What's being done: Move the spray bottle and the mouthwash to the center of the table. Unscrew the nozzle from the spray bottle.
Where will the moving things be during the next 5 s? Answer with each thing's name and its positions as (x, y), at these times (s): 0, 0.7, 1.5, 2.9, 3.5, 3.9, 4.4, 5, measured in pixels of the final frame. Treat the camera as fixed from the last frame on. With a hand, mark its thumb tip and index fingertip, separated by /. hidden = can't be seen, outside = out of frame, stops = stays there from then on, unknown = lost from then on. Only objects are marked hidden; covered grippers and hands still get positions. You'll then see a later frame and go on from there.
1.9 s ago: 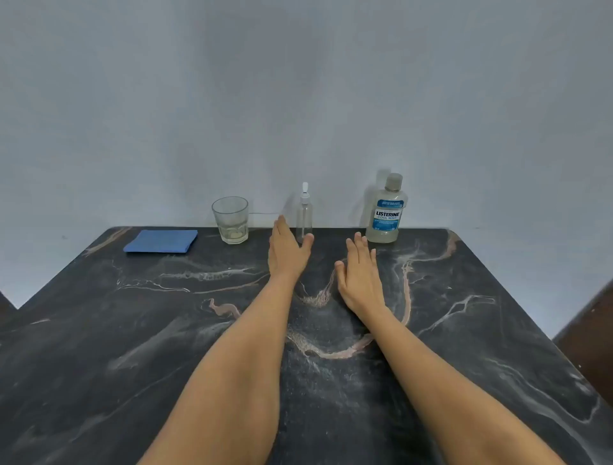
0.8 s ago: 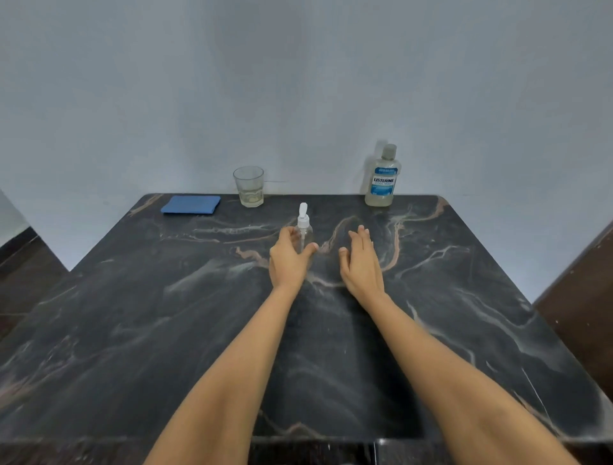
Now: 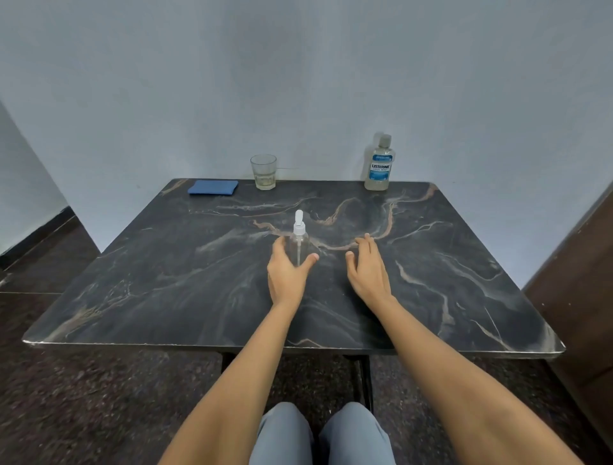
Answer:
white pump nozzle with tube: (299, 228) (299, 228) (299, 228) (299, 228) (298, 226) (300, 226) (298, 225) (347, 163)
Listerine mouthwash bottle: (380, 168) (380, 168) (375, 175) (413, 244) stops
translucent white mouthwash cap: (384, 141) (384, 141) (380, 146) (424, 207) stops
left hand: (314, 256)/(283, 244) (352, 226)/(340, 217) (352, 224)/(343, 219) (316, 276)/(298, 271) (303, 266)/(294, 255) (302, 266)/(296, 254) (304, 266)/(296, 254) (306, 263)/(295, 252)
right hand: (352, 250)/(358, 237) (384, 199)/(399, 190) (377, 185)/(380, 178) (423, 260)/(446, 239) (290, 231)/(302, 231) (295, 230)/(298, 226) (295, 229)/(299, 224) (334, 172)/(343, 171)

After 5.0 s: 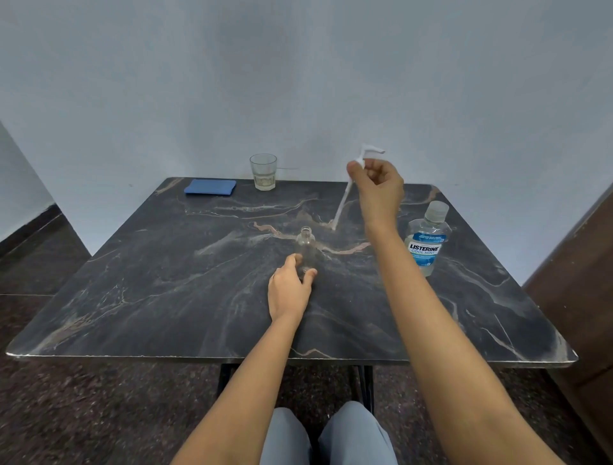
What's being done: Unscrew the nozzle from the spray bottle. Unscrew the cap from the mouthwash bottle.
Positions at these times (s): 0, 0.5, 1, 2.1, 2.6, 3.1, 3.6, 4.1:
white pump nozzle with tube: (358, 165) (343, 261) (337, 263) stops
left hand: (311, 268)/(299, 256) (314, 267)/(296, 254) (314, 267)/(287, 253) (427, 260)/(419, 245) (423, 264)/(420, 246) (424, 263)/(419, 245) (421, 266)/(418, 248) (422, 268)/(417, 250)
right hand: (345, 174)/(354, 173) (333, 264)/(344, 264) (332, 260)/(351, 256) (414, 192)/(438, 214) (417, 206)/(436, 218) (415, 199)/(431, 219) (417, 208)/(428, 215) (423, 208)/(423, 207)

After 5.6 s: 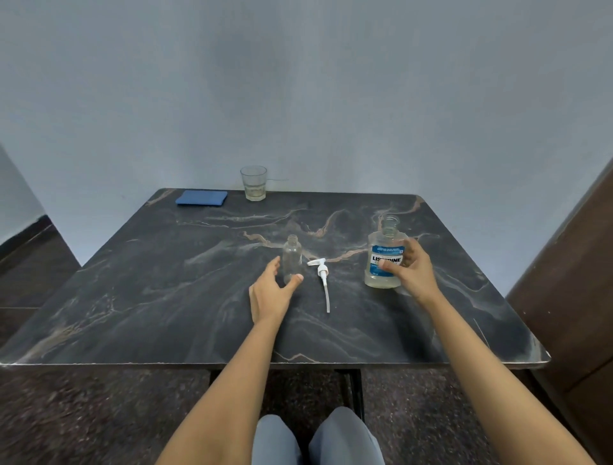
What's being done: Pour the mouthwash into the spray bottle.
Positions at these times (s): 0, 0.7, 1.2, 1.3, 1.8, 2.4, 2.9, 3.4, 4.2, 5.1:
Listerine mouthwash bottle: (386, 259) (334, 244) (330, 245) (331, 244) (331, 242) (334, 240) (335, 237) stops
right hand: (378, 265)/(388, 245) (334, 255)/(334, 229) (333, 255)/(331, 229) (334, 255)/(331, 229) (337, 253)/(332, 227) (339, 249)/(331, 224) (340, 245)/(331, 223) (340, 243)/(331, 221) stops

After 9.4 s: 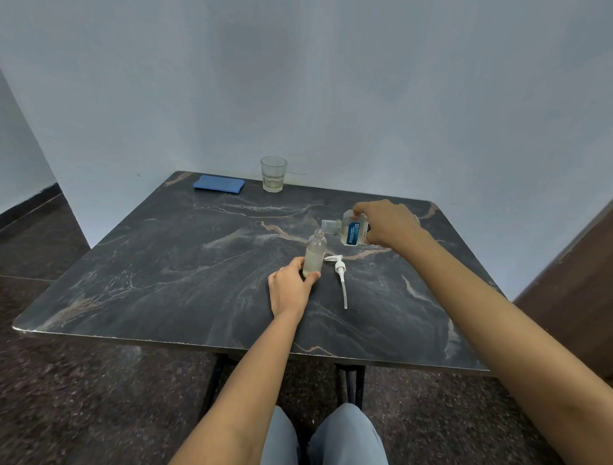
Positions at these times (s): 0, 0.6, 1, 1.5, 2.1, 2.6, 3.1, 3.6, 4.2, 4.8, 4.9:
Listerine mouthwash bottle: (360, 229) (359, 228) (359, 228) (360, 227) (360, 226) (360, 226) (359, 226) (360, 236) (388, 256) (395, 256) (395, 256)
right hand: (369, 232)/(355, 212) (369, 231)/(354, 211) (370, 231)/(354, 210) (370, 229)/(354, 209) (368, 229)/(353, 208) (367, 228)/(353, 208) (369, 227)/(353, 208) (366, 246)/(358, 221) (385, 260)/(395, 241) (382, 275)/(393, 263) (352, 274)/(352, 261)

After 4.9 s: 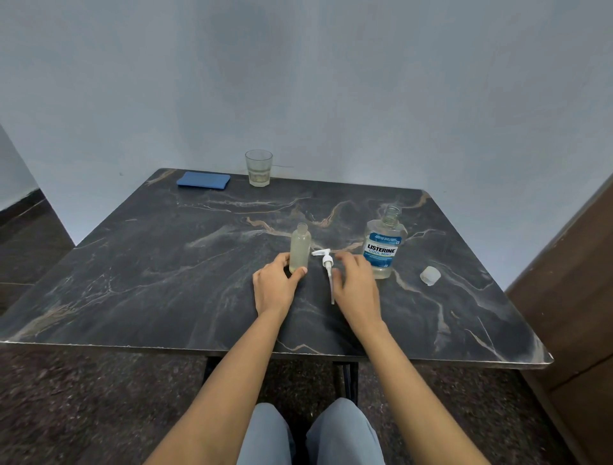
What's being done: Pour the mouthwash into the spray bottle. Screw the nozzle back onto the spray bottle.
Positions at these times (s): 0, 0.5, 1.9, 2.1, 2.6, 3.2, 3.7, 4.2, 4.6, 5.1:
white pump nozzle with tube: (328, 262) (328, 226) (304, 221) stops
left hand: (302, 264)/(292, 254) (302, 264)/(292, 255) (302, 264)/(292, 254) (302, 264)/(293, 255) (302, 264)/(293, 255) (302, 264)/(292, 255) (302, 264)/(291, 254) (310, 251)/(300, 235) (310, 252)/(299, 236) (304, 246)/(298, 239)
right hand: (338, 268)/(338, 255) (330, 222)/(331, 214) (303, 229)/(307, 218) (300, 232)/(306, 219) (310, 229)/(310, 217) (304, 229)/(301, 214) (303, 231)/(301, 219) (301, 227)/(290, 222) (301, 228)/(296, 220) (304, 224)/(302, 217)

